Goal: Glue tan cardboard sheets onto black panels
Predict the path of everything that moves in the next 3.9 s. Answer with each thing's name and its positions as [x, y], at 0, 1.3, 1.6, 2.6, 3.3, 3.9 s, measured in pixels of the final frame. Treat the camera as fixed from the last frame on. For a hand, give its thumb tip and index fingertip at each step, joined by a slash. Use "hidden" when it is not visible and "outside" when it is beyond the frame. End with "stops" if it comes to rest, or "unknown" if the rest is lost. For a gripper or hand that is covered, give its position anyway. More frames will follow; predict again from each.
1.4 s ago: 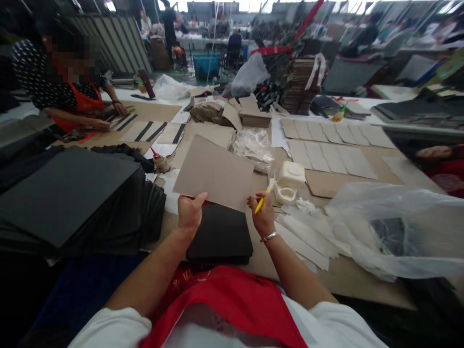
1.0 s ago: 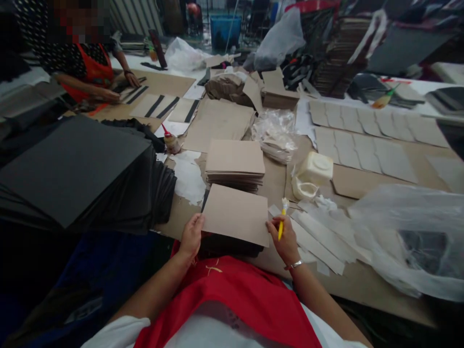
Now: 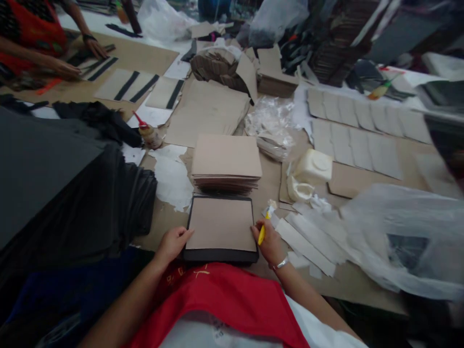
yellow-handled glue brush: [265, 226] [261, 219] [268, 220] [301, 224] [233, 209] [279, 222]
left hand: [193, 230]/[185, 242] [191, 230]/[183, 226] [198, 237]/[207, 232] [212, 239]/[212, 230] [221, 240]/[223, 229] [222, 240]/[222, 231]

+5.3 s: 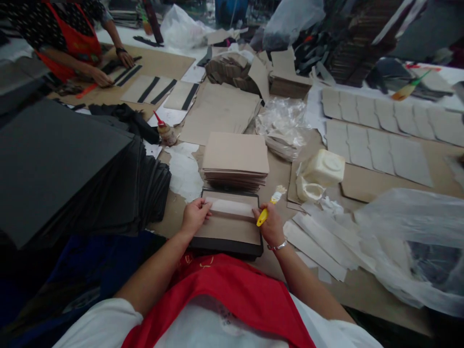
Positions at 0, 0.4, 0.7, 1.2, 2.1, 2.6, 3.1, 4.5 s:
yellow-handled glue brush: [268, 210] [261, 197] [261, 196] [248, 206] [233, 244] [231, 256] [224, 243] [351, 199]
pale paper strip: [231, 207] [227, 198] [227, 198] [227, 199] [225, 232] [225, 232] [225, 232] hidden
black panel: [52, 159] [52, 159] [52, 159] [52, 159] [52, 159] [58, 164] outside [229, 226]
left hand: [212, 203]/[211, 205] [209, 195]/[205, 200] [209, 194]/[205, 199] [231, 215]/[233, 199] [23, 246]/[31, 219] [50, 229]/[49, 200] outside [228, 251]/[236, 243]
right hand: [255, 210]/[259, 210] [249, 199]/[253, 198] [249, 198]/[252, 196] [245, 213]/[241, 207] [219, 252]/[221, 249] [209, 260]/[209, 251] [207, 251]/[208, 238] [339, 191]/[331, 197]

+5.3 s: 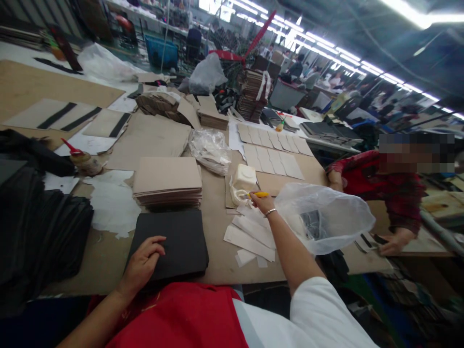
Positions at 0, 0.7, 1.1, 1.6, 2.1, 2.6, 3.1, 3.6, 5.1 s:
yellow-handled glue brush: [257, 195] [249, 171] [154, 158] [194, 145] [213, 171] [223, 186] [215, 209] [211, 243] [206, 231]
tan cardboard sheet: [167, 174] [167, 174] [167, 174] [167, 174] [168, 172] [140, 150] [158, 195] [170, 239] [166, 235]
left hand: [158, 250]/[163, 255] [183, 194]/[180, 180] [187, 199]/[181, 183] [186, 197]/[182, 182] [181, 187]/[180, 180] [131, 163]/[129, 163] [137, 226]/[126, 214] [128, 256]/[128, 260] [132, 251]/[131, 255]
right hand: [251, 194]/[249, 194] [241, 165]/[241, 170] [141, 159]/[147, 163] [186, 144]/[188, 148] [207, 168]/[208, 172] [215, 179]/[212, 176] [199, 209]/[207, 206] [203, 241]/[206, 241] [200, 236]/[201, 232]

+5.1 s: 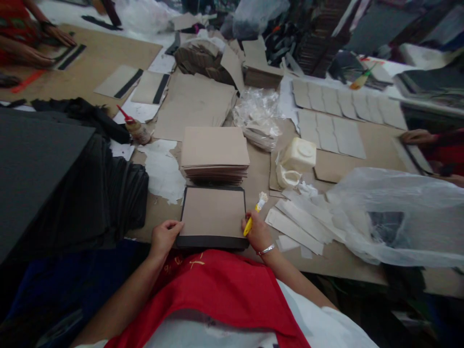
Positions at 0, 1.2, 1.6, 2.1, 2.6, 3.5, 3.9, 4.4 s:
yellow-handled glue brush: [253, 217] [212, 187] [254, 192] [291, 234] [288, 241] [252, 197] [250, 189] [250, 187]
pale paper strip: hidden hidden hidden [300, 235] [301, 237] [215, 200] [215, 193] [214, 193]
left hand: [185, 222]/[184, 225] [210, 230]/[207, 219] [210, 230]/[207, 221] [211, 231]/[205, 221] [214, 231]/[213, 216] [193, 196]/[193, 197] [194, 191]/[192, 190] [192, 191]/[189, 183]
right hand: [246, 220]/[247, 216] [200, 184]/[204, 187] [244, 189]/[245, 194] [286, 232]/[285, 226] [280, 236]/[281, 232] [240, 198]/[246, 194] [239, 191]/[243, 186] [241, 191]/[245, 184]

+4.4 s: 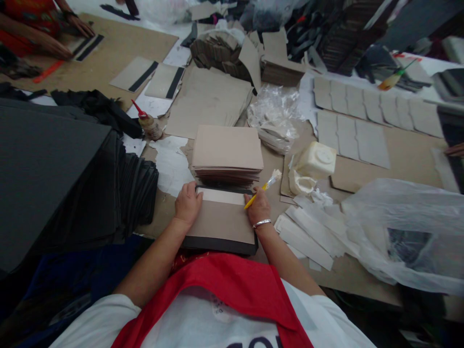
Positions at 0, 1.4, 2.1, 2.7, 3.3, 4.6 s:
yellow-handled glue brush: [260, 192] [331, 240] [236, 248] [220, 251] [259, 219] [285, 118]
black panel: [36, 164] [36, 164] [36, 164] [60, 183] [220, 222] [216, 248]
left hand: [199, 193]/[197, 184] [250, 224]/[247, 202] outside [57, 289]/[79, 250] [216, 258]/[223, 242] [247, 185]/[245, 168]
right hand: [249, 195]/[254, 189] [320, 243]/[316, 233] [218, 249]/[218, 241] [195, 264]/[205, 244] [248, 224]/[250, 214] [273, 115]/[268, 123]

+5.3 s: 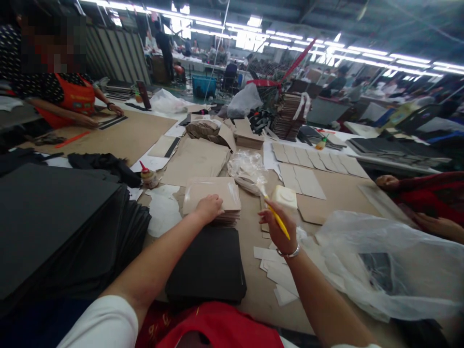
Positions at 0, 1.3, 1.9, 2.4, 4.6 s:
yellow-handled glue brush: [276, 217] [246, 267] [245, 264] [242, 261] hidden
tan cardboard sheet: [212, 194] [206, 257] [207, 255] [205, 253] [209, 258]
left hand: [222, 209]/[219, 207] [175, 256]/[174, 264] [179, 255]/[174, 264] [180, 254]/[174, 263] [217, 279]/[222, 265]
right hand: [265, 213]/[263, 203] [235, 266]/[238, 265] [237, 265]/[239, 262] [236, 264]/[238, 261] unknown

